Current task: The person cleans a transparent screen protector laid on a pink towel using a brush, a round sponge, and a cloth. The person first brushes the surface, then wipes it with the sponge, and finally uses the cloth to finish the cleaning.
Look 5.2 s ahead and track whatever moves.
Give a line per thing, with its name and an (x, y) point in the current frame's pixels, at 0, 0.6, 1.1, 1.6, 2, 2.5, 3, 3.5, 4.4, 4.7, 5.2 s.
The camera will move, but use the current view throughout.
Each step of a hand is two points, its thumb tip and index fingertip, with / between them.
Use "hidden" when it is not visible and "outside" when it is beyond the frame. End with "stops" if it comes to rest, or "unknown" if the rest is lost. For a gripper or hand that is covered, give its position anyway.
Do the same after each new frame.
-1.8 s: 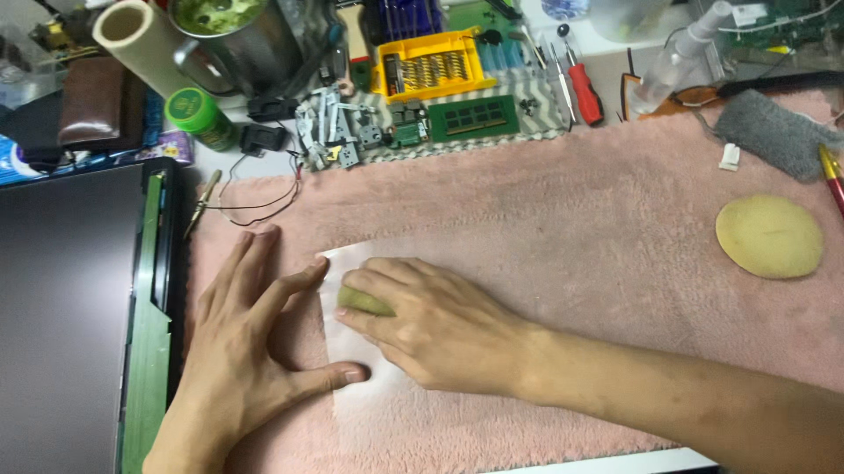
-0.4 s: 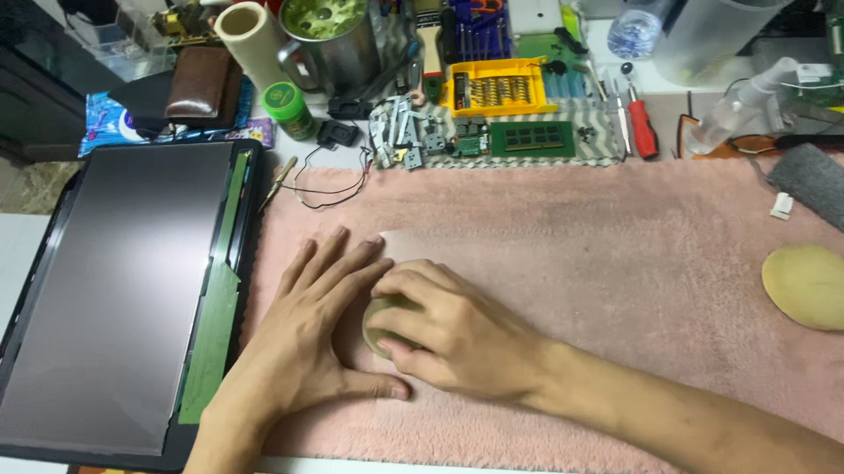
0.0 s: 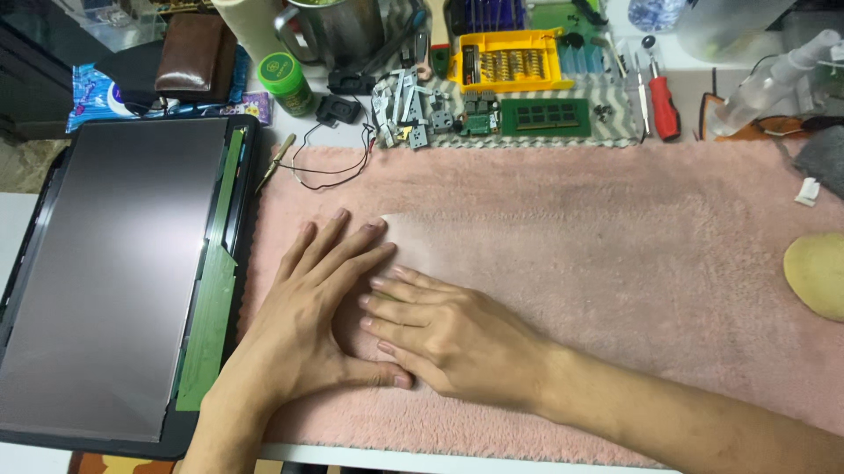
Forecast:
dirty olive-yellow round sponge: (424, 310) (462, 304) (491, 299) (665, 297) (646, 293) (385, 344) (397, 357) (622, 322) (397, 394) (396, 387) (627, 358)
left hand: (406, 392)/(392, 247) (409, 391)/(397, 245) (407, 392)/(397, 250) (408, 391)/(399, 250) (411, 384)/(408, 280) (397, 404)/(392, 278) (402, 406)/(394, 284) (395, 405)/(393, 280) (388, 347)/(389, 290) (390, 347)/(388, 287) (399, 345)/(397, 287)
right hand: (380, 350)/(360, 305) (408, 348)/(379, 318) (490, 338)/(463, 305) (659, 322)/(636, 283) (626, 335)/(607, 281) (378, 396)/(353, 360) (421, 379)/(373, 349) (635, 360)/(593, 307) (379, 441)/(366, 406) (377, 430)/(365, 401) (598, 386)/(588, 375)

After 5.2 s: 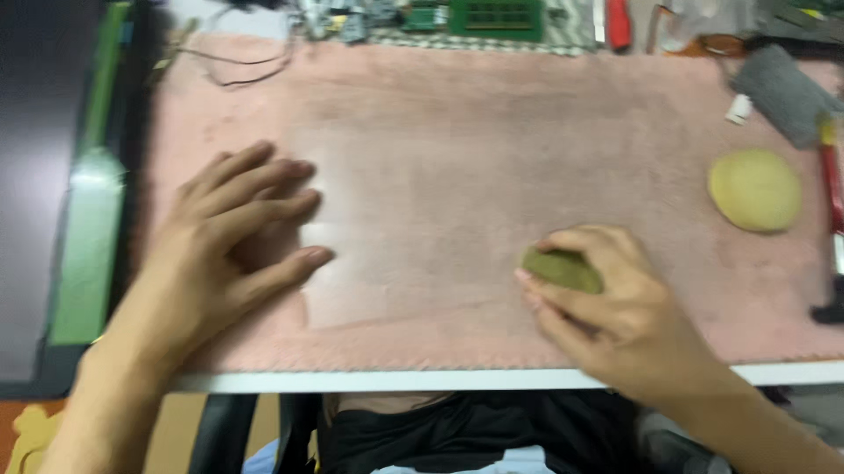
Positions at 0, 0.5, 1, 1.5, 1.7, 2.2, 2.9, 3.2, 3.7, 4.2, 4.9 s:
dirty olive-yellow round sponge: (562, 270) (633, 240) (309, 152) (291, 153) (283, 147) (281, 156) (296, 229) (300, 241) (297, 338) (386, 133) (387, 247)
left hand: (326, 267)/(322, 205) (241, 186)/(268, 192) (244, 224)/(230, 265) (282, 261)/(276, 242) (291, 265)/(282, 245) (296, 267)/(279, 237) (289, 269)/(260, 175) (286, 263)/(294, 190) (293, 248)/(296, 188) (324, 254)/(326, 205) (330, 251)/(335, 195)
right hand: (533, 300)/(523, 290) (618, 256)/(607, 219) (304, 178)/(285, 158) (287, 191)/(254, 154) (273, 183)/(246, 148) (282, 193)/(246, 152) (303, 272)/(265, 226) (306, 287)/(262, 241) (310, 382)/(267, 340) (371, 168)/(364, 108) (386, 290)/(337, 258)

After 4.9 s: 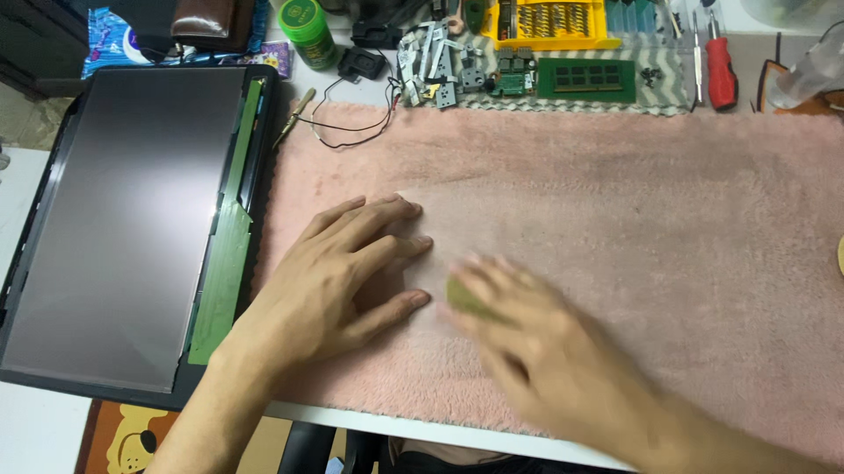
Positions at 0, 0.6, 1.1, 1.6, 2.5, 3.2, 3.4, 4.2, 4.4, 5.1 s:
dirty olive-yellow round sponge: (477, 299) (535, 218) (479, 216) (493, 367) (520, 212) (532, 370) (578, 276) (541, 210) (546, 249) (631, 182)
left hand: (426, 300)/(432, 245) (386, 297)/(406, 253) (437, 270)/(445, 213) (438, 268)/(445, 215) (484, 259)/(495, 212) (484, 257)/(504, 216) (506, 249)/(520, 213) (525, 263)/(527, 218) (527, 261)/(524, 222) (549, 266)/(579, 204)
right hand: (475, 341)/(430, 306) (522, 254)/(508, 193) (476, 261)/(439, 214) (503, 423)/(462, 364) (508, 248)/(483, 214) (525, 416)/(513, 384) (600, 245)/(562, 257) (593, 266)/(521, 204) (615, 304)/(528, 245) (700, 230)/(622, 174)

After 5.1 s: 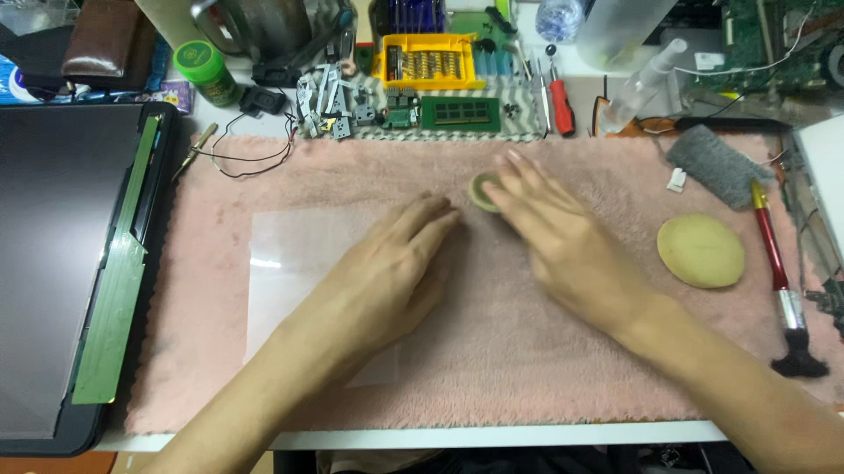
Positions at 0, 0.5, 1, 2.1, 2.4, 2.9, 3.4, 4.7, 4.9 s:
dirty olive-yellow round sponge: (493, 192) (485, 276) (564, 217) (626, 291) (386, 324) (307, 341) (592, 309) (563, 287) (394, 297)
left hand: (437, 269)/(455, 213) (453, 278)/(454, 222) (459, 295)/(499, 228) (454, 240)/(462, 220) (276, 285)/(301, 247) (280, 296)/(294, 254) (288, 298)/(305, 251) (318, 399)/(303, 284) (339, 410)/(312, 294)
right hand: (550, 228)/(483, 186) (556, 316)/(468, 275) (604, 259)/(551, 218) (674, 284)/(634, 272) (428, 350)/(369, 331) (341, 382)/(277, 363) (640, 350)/(575, 332) (627, 334)/(542, 294) (460, 347)/(371, 323)

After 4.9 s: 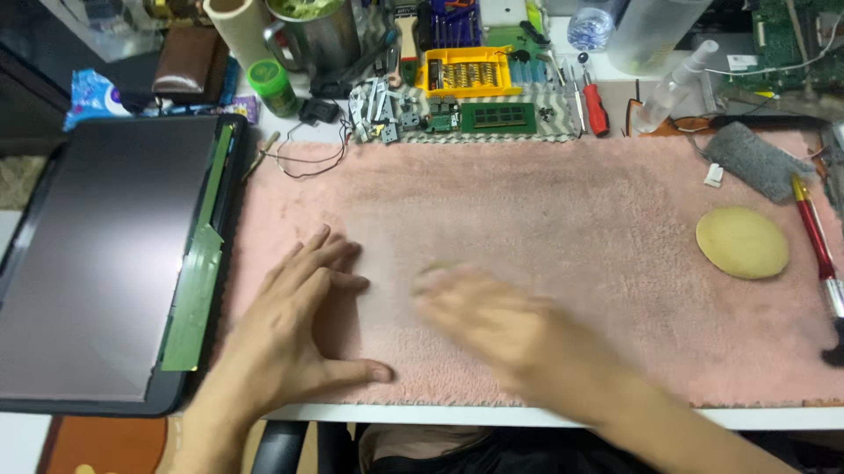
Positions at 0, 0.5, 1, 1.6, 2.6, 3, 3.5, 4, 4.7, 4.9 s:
dirty olive-yellow round sponge: (440, 283) (594, 243) (382, 290) (558, 222) (411, 243) (380, 258) (594, 159) (519, 194) (346, 215) (349, 223)
left hand: (389, 388)/(364, 281) (396, 387)/(368, 257) (399, 374)/(360, 254) (401, 376)/(362, 255) (413, 375)/(347, 238) (413, 377)/(342, 242) (402, 366)/(359, 249) (363, 306)/(354, 269) (340, 285)/(337, 263) (339, 284)/(335, 262)
right hand: (502, 332)/(421, 305) (638, 305)/(564, 250) (419, 342)/(371, 303) (595, 261)/(536, 217) (431, 288)/(389, 262) (421, 302)/(363, 271) (614, 178)/(585, 144) (526, 223)/(521, 165) (355, 228)/(327, 199) (364, 239)/(328, 209)

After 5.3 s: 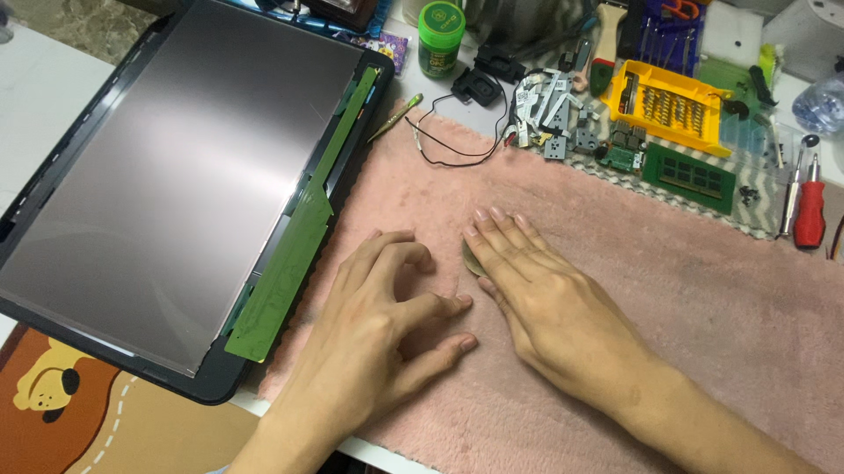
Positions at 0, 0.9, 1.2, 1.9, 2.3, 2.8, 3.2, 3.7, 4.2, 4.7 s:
dirty olive-yellow round sponge: (480, 257) (479, 273) (481, 283) (492, 304) (458, 440) (600, 216) (515, 252) (505, 388) hidden hidden
left hand: (474, 344)/(464, 311) (481, 359)/(458, 201) (477, 359)/(473, 222) (484, 366)/(492, 244) (487, 323)/(495, 244) (486, 310)/(502, 236) (486, 311)/(502, 241) (484, 312)/(501, 249) (509, 328)/(548, 264) (538, 328)/(559, 272)
right hand: (487, 289)/(463, 233) (496, 301)/(465, 252) (496, 308)/(465, 266) (512, 363)/(456, 314) outside/(432, 455) (608, 257)/(599, 198) (538, 286)/(500, 237) outside/(478, 408) (594, 314)/(576, 259) (587, 379)/(525, 330)

